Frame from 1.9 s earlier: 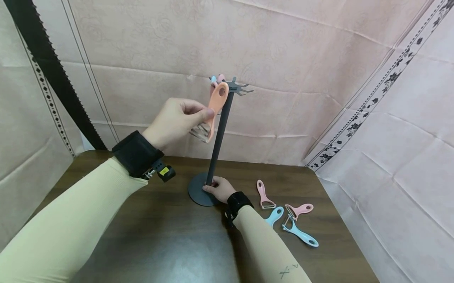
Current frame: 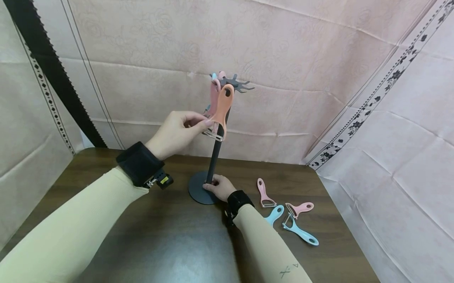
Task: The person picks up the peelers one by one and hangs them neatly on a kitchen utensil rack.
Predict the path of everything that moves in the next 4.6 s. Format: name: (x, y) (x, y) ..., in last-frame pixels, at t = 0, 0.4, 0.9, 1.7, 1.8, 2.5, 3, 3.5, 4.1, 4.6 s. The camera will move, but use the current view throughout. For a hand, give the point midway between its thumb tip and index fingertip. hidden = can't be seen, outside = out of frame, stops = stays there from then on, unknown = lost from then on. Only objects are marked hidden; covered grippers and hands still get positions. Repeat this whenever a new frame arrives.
pink peeler: (264, 193) (264, 193) (264, 193) (264, 193) (264, 193) (262, 193) (258, 192) (257, 187) (260, 157) (255, 110)
left hand: (208, 123) (192, 136) (203, 156) (217, 164) stops
right hand: (203, 185) (203, 185) (207, 186) (266, 188) (266, 190) (262, 198) (260, 197) (260, 193) (260, 160) (253, 115)

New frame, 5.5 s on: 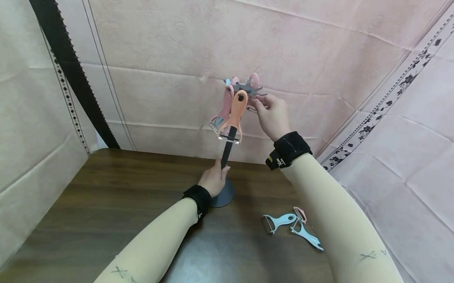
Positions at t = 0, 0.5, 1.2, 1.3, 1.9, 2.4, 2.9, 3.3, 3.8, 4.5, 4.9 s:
pink peeler: (254, 88) (250, 87) (249, 99) (249, 99) (247, 106) stops
light blue peeler: (280, 221) (280, 221) (280, 221) (280, 221) (280, 221) (280, 221) (280, 221) (278, 220) (273, 213) (270, 206) (271, 192)
right hand: (253, 99) (249, 99) (244, 106) (243, 107) (246, 113) (260, 184) (282, 216) (283, 218) (278, 215) (277, 209) (277, 189)

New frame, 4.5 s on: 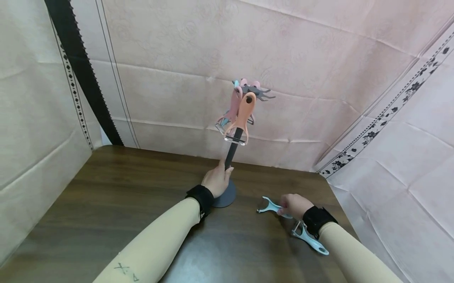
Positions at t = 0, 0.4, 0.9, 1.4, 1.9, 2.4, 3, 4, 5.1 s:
light blue peeler: (275, 208) (275, 194) (277, 184) (275, 170) (278, 167) (278, 159) (278, 148) (270, 108) (266, 110)
right hand: (279, 211) (279, 191) (279, 178) (281, 167) (284, 166) (281, 158) (278, 145) (269, 101) (262, 103)

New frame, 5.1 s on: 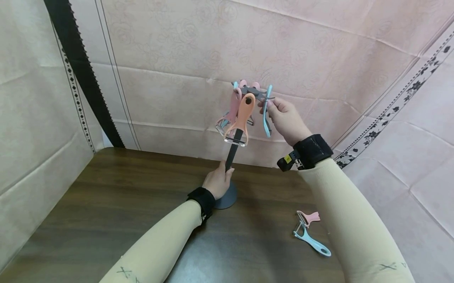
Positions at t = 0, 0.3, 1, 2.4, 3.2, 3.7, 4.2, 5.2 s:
pink peeler: (311, 218) (311, 218) (311, 218) (311, 218) (308, 217) (307, 213) (304, 210) (301, 192)
right hand: (261, 104) (259, 104) (260, 105) (297, 197) (310, 218) (307, 219) (304, 213) (299, 196)

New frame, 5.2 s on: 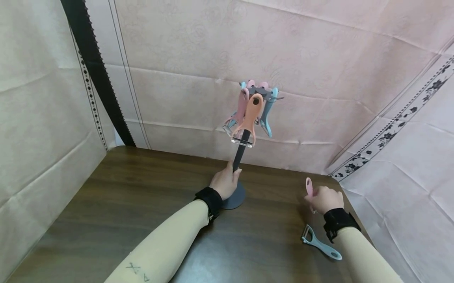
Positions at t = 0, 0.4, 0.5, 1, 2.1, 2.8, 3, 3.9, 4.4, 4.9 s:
pink peeler: (310, 194) (299, 157) (295, 148) (292, 120) (275, 117) (271, 117) stops
right hand: (308, 198) (295, 160) (292, 152) (288, 124) (272, 123) (268, 123) (266, 122) (278, 146) (296, 206) (321, 238)

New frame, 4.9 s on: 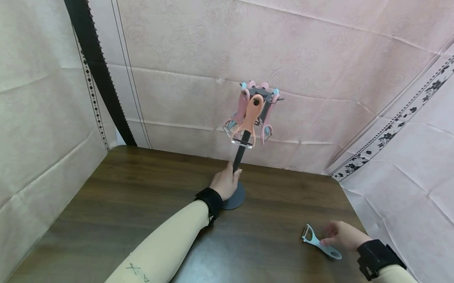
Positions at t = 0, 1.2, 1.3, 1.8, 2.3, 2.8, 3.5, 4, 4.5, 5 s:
light blue peeler: (320, 244) (318, 241) (317, 239) (307, 228) (304, 214) (299, 198) (293, 176) (284, 156) (279, 145) (273, 128)
right hand: (321, 237) (323, 247) (322, 244) (313, 230) (306, 213) (303, 192) (301, 172) (291, 152) (284, 138) (276, 117)

